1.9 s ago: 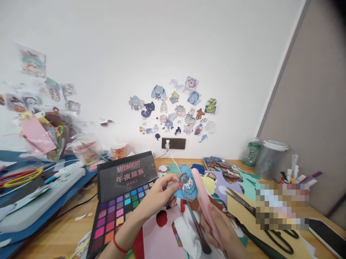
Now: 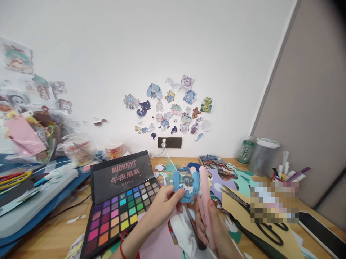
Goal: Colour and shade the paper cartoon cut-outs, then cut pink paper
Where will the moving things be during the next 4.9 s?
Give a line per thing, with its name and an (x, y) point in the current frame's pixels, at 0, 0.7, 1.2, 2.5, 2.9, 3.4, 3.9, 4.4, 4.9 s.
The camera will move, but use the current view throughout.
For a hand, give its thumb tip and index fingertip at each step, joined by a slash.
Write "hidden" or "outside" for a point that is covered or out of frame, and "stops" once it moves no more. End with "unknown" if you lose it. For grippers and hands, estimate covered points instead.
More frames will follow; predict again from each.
blue-haired cartoon girl cut-out: (187, 184) (184, 178) (180, 182) (175, 190) (175, 185) (178, 184) (176, 182) (193, 166) (199, 161)
pink hair straightener: (207, 203) (207, 202) (195, 203) (195, 205) (198, 206) (197, 204) (212, 191) (220, 161) (228, 160)
left hand: (185, 187)/(185, 202) (181, 184)/(182, 189) (176, 183)/(175, 189) (172, 183)/(172, 187) (174, 184)/(175, 181) (180, 188)/(179, 186) (176, 187)/(176, 189) (190, 169)/(196, 166) (198, 168)/(200, 168)
right hand: (208, 199)/(196, 213) (208, 197)/(197, 211) (197, 205)/(198, 222) (196, 205)/(198, 222) (199, 204)/(196, 220) (199, 203)/(196, 219) (211, 190)/(204, 201) (199, 168)/(201, 168) (203, 166)/(208, 168)

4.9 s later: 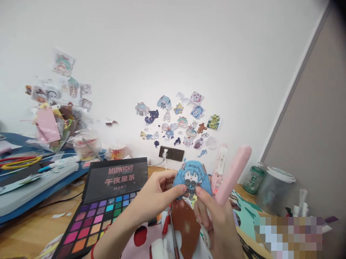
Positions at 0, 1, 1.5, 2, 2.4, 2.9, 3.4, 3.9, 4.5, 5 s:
blue-haired cartoon girl cut-out: (192, 180) (180, 187) (170, 198) (167, 201) (168, 200) (177, 181) (168, 165) (168, 165) (167, 161) (168, 165)
pink hair straightener: (224, 186) (208, 193) (197, 199) (193, 203) (194, 200) (205, 185) (202, 185) (200, 193) (193, 199) (189, 204)
left hand: (189, 187)/(191, 188) (172, 181)/(172, 201) (169, 172)/(171, 169) (170, 175)/(172, 176) (172, 174)/(173, 175) (178, 179)/(177, 184) (169, 168)/(169, 171) (164, 164)/(165, 167) (159, 162)/(162, 164) (160, 164)/(164, 166)
right hand: (196, 186)/(202, 190) (206, 195)/(211, 218) (194, 205)/(193, 212) (187, 207)/(191, 218) (190, 204)/(194, 219) (202, 190)/(200, 199) (201, 192)/(195, 196) (196, 198)/(194, 206) (190, 208)/(192, 213) (185, 216)/(194, 220)

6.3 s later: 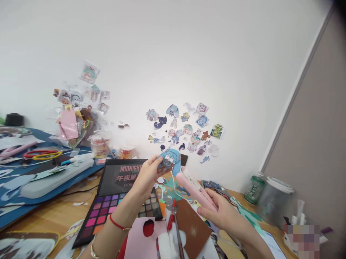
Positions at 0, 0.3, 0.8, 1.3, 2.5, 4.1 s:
blue-haired cartoon girl cut-out: (170, 160) (171, 164) (172, 165) (165, 170) (162, 169) (160, 167)
pink hair straightener: (197, 191) (208, 183) (209, 182) (208, 183) (198, 182) (307, 192)
left hand: (165, 158)/(167, 155) (163, 164)/(167, 160) (166, 165)/(169, 161) (158, 161)/(163, 161) (156, 157)/(166, 158) (166, 165)/(166, 158)
right hand: (197, 205)/(196, 197) (202, 188)/(200, 188) (203, 183)/(202, 185) (202, 184)/(201, 185) (195, 187)/(195, 183) (277, 188)/(287, 182)

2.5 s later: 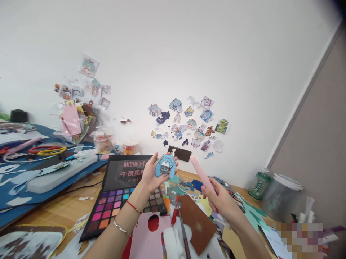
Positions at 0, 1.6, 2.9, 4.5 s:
blue-haired cartoon girl cut-out: (166, 165) (164, 163) (180, 173) (219, 182)
pink hair straightener: (204, 178) (327, 192) (252, 253) (241, 229)
left hand: (160, 153)/(170, 154) (171, 161)/(170, 154) (192, 172)/(184, 163) (193, 184)/(189, 180)
right hand: (201, 184)/(200, 180) (291, 187)/(304, 180) outside (223, 184)/(224, 183)

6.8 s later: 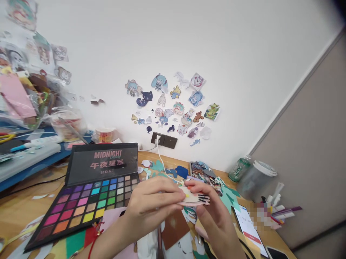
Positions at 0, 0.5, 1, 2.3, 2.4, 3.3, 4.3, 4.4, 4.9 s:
white Hello Kitty cut-out with red bow: (192, 196) (193, 195) (186, 184) (188, 181) (188, 181) (213, 172) stops
mint-green hooded kitty cut-out: hidden hidden hidden hidden hidden hidden (203, 167) (202, 164) (187, 184)
left hand: (180, 204)/(190, 200) (180, 196)/(180, 168) (180, 188)/(181, 170) (175, 180)/(182, 177) (177, 180)/(183, 178) (145, 166)/(149, 149) (152, 166)/(153, 160) (156, 167)/(158, 163) (175, 182)/(176, 173)
right hand: (196, 204)/(190, 194) (200, 208)/(197, 196) (200, 191)/(202, 172) (204, 185)/(206, 181) (203, 185)/(205, 180) (218, 166)/(217, 164) (207, 165)/(206, 166) (208, 162)/(206, 163) (200, 194)/(195, 184)

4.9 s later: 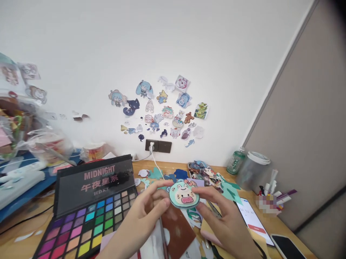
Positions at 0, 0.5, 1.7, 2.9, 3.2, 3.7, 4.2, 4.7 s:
mint-green hooded kitty cut-out: (184, 194) (183, 194) (177, 198) (179, 194) (179, 193) (179, 195) (180, 195) (183, 199)
left hand: (170, 196)/(172, 183) (173, 203)/(170, 183) (167, 191)/(165, 189) (176, 193)/(168, 209) (176, 192)/(167, 208) (177, 197)/(169, 213) (175, 195)/(165, 211) (176, 198)/(175, 215)
right hand: (197, 203)/(191, 192) (197, 205)/(194, 191) (192, 201)/(192, 190) (187, 194)/(184, 187) (184, 197)/(191, 187) (189, 196)/(189, 200) (212, 183)/(219, 197) (192, 193)/(188, 194)

